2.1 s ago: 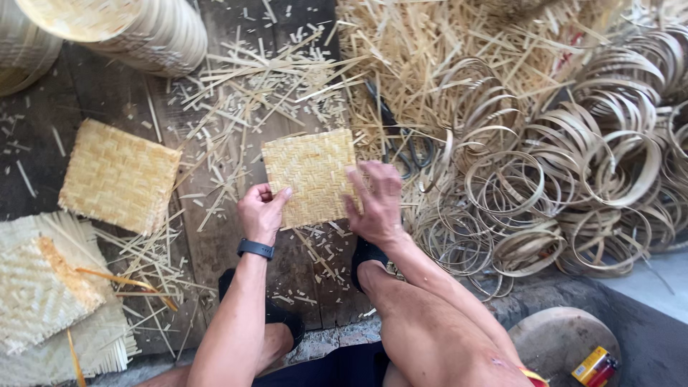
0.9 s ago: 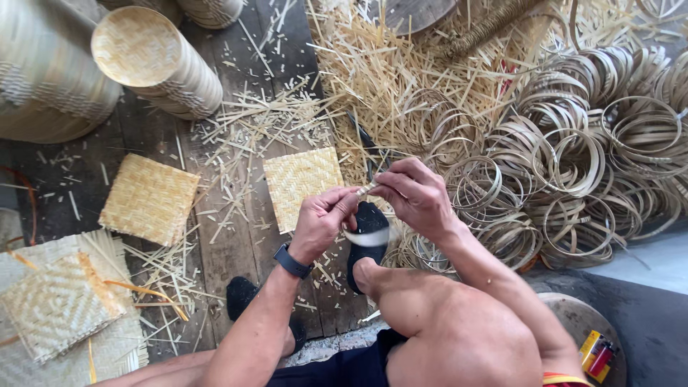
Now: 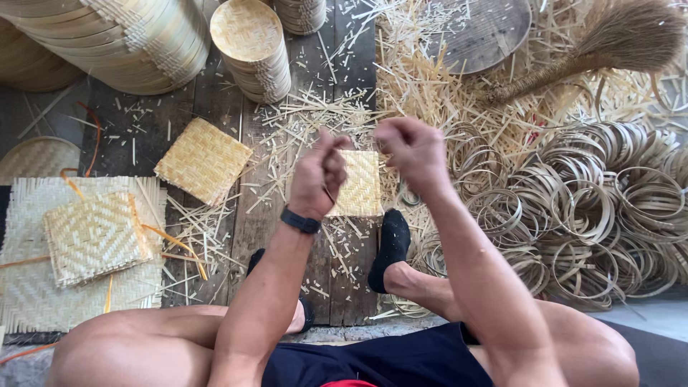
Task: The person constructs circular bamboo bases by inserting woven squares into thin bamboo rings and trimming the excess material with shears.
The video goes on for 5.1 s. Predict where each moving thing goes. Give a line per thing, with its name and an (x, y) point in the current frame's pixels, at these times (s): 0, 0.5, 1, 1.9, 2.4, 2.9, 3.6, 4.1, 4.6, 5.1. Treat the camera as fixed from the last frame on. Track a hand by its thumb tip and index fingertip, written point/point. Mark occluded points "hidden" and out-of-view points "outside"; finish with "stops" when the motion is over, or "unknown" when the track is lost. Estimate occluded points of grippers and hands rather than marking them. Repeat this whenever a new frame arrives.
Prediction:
woven bamboo mat piece: (351, 184) (351, 184) (351, 184) (351, 184) (351, 184) (351, 184) (351, 184) (355, 173) stops
thin bamboo ring: (363, 172) (352, 181) (347, 176) (343, 177) (344, 177) (344, 177) (345, 177) (352, 174) stops
left hand: (317, 132)/(344, 148) (333, 139)/(327, 153) (313, 134)/(319, 153) (318, 175)/(314, 171) (318, 177)/(312, 173) (320, 178)/(314, 175) (321, 169)/(316, 172) (346, 147)/(351, 146) (355, 140)/(352, 142) (351, 142)/(354, 145)
right hand: (386, 127)/(380, 134) (380, 141)/(398, 169) (388, 143)/(381, 165) (368, 172)/(371, 165) (369, 167)/(372, 163) (372, 168)/(374, 165) (371, 165)/(375, 163) (345, 197)/(345, 213) (344, 196)/(348, 209) (373, 153)/(377, 156)

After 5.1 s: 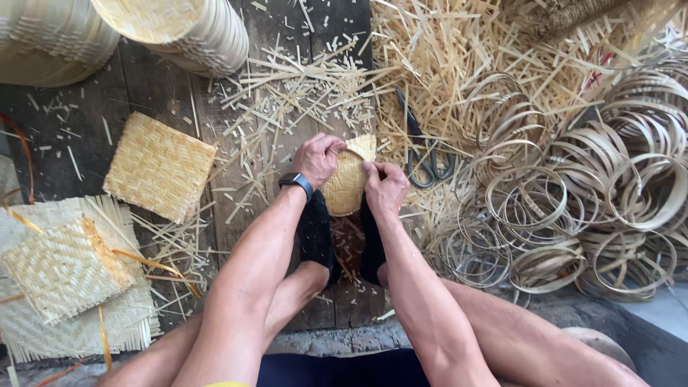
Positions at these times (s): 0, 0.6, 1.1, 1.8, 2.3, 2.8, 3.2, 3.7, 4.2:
black metal shears: (420, 143) (420, 143) (420, 143) (420, 143) (420, 143) (420, 143) (406, 154) (434, 170) (433, 218)
left hand: (339, 144)/(343, 146) (340, 139)/(341, 139) (338, 147)/(325, 136) (307, 159)/(304, 168) (323, 177)/(311, 165) (338, 216)/(347, 213) (357, 194)/(331, 157) (352, 191)/(347, 157) (358, 189)/(359, 155)
right hand: (366, 159)/(373, 161) (356, 150)/(355, 148) (348, 133)/(348, 129) (312, 145)/(332, 145) (370, 114)/(375, 121) (427, 194)/(439, 178) (414, 181)/(422, 172) (432, 174)/(436, 176) (414, 215)/(423, 215)

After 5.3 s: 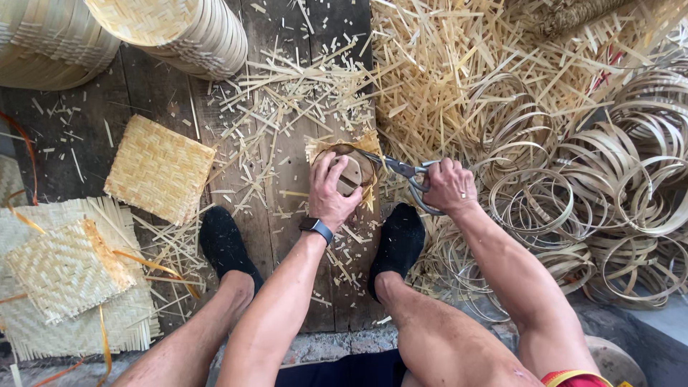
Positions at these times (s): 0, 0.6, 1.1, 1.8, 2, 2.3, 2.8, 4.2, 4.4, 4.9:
woven bamboo mat piece: (344, 169) (344, 174) (351, 174) (348, 175) (351, 177) (347, 177) (343, 178) (343, 179) (342, 180) (344, 184)
black metal shears: (412, 174) (397, 169) (404, 165) (417, 170) (401, 168) (406, 169) (401, 165) (389, 169) (400, 165) (396, 169)
left hand: (359, 188)/(345, 159) (365, 191)/(358, 165) (370, 192)/(355, 162) (368, 199)/(342, 158) (368, 194)/(351, 157) (367, 194)/(354, 162) (351, 201)/(362, 173) (354, 201)/(362, 171) (354, 202)/(362, 173) (343, 206)/(367, 188)
right hand: (428, 177)/(438, 170) (406, 180)/(430, 164) (429, 176)/(432, 156) (425, 181)/(448, 165) (401, 175)/(430, 156) (410, 183)/(437, 160) (414, 181)/(432, 162) (412, 189)/(427, 168) (414, 179)/(431, 179) (413, 179)/(429, 164)

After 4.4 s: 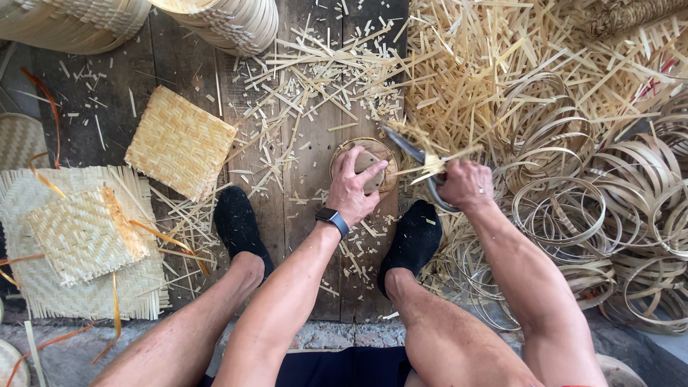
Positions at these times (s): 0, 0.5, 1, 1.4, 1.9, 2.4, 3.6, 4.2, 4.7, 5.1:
woven bamboo mat piece: (363, 170) (365, 175) (371, 177) (378, 186) (372, 187) (371, 182) (374, 187) (386, 172) (384, 179) (373, 185)
thin bamboo ring: (363, 170) (365, 175) (371, 177) (378, 186) (372, 187) (371, 182) (374, 187) (386, 172) (384, 179) (373, 185)
round wooden mold: (364, 170) (367, 176) (370, 180) (376, 189) (373, 186) (371, 177) (373, 200) (385, 188) (378, 169) (375, 171)
black metal shears: (424, 160) (418, 164) (447, 143) (450, 152) stops
left hand: (373, 194)/(385, 165) (361, 197)/(388, 181) (378, 155)/(365, 137) (387, 162)/(384, 152) (347, 178)/(341, 169) (344, 171)/(344, 165) (355, 194)/(362, 164) (371, 185)/(370, 158) (377, 169)/(363, 150) (362, 153)/(360, 154)
right hand: (437, 177)/(454, 178) (437, 177)/(455, 162) (441, 170)/(459, 155) (398, 178)/(404, 173) (399, 188)/(404, 177) (401, 184)/(397, 184) (394, 195)/(381, 172) (400, 172)/(407, 146) (388, 198)/(396, 168) (383, 179)/(390, 160)

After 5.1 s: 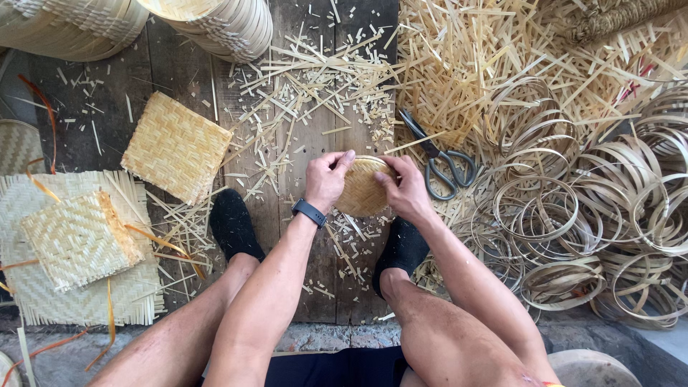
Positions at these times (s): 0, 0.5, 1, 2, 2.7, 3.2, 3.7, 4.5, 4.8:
woven bamboo mat piece: (363, 186) (359, 188) (342, 183) (314, 184) (349, 187) (359, 174) (360, 170) outside outside
thin bamboo ring: (363, 186) (359, 188) (342, 183) (314, 184) (349, 187) (359, 174) (360, 170) outside outside
round wooden mold: (363, 171) (359, 174) (356, 177) (388, 175) hidden hidden hidden (346, 181) (346, 181)
left hand: (352, 155)/(350, 156) (360, 176)/(347, 156) (317, 158)/(334, 162) (279, 158)/(297, 161) (311, 171)/(322, 164) (326, 179)/(333, 179) (331, 180)/(317, 160) outside (180, 1)/outside
right hand: (372, 179)/(379, 160) (357, 189)/(373, 164) (356, 205)/(366, 183) (372, 193)/(403, 155) (377, 173)/(376, 167) (398, 166)/(385, 171) (398, 168)/(385, 170) (390, 195)/(387, 190) (386, 194)/(384, 190)

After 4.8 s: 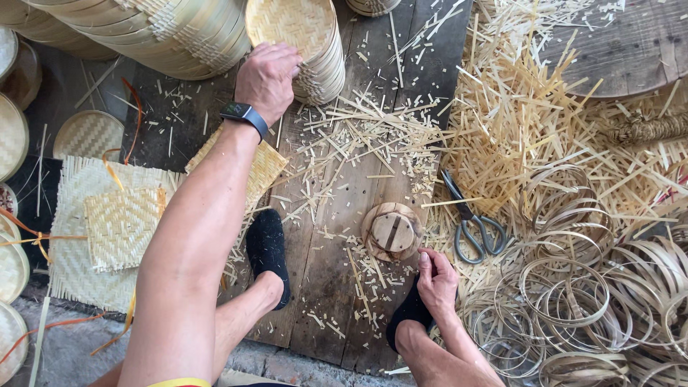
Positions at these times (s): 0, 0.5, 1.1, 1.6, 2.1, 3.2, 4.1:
woven bamboo mat piece: (290, 24) (286, 22) (291, 22) (297, 41) (297, 41) (297, 41) hidden
thin bamboo ring: (290, 24) (286, 22) (291, 22) (297, 41) (297, 41) (297, 41) hidden
woven bamboo square: (249, 167) (249, 167) (249, 167) (249, 167) (239, 168) (385, 192) (388, 218)
left hand: (294, 66)/(301, 61) (239, 8)/outside outside/(252, 17) (216, 19)/(224, 16) (257, 199)/(244, 175) (372, 230)/(378, 221) (357, 217)/(351, 212)
right hand: (423, 255)/(422, 250) (433, 213)/(440, 174) (332, 13)/outside (355, 76)/(360, 40) (381, 272)/(391, 216) (424, 234)/(415, 230) (414, 232)/(423, 232)

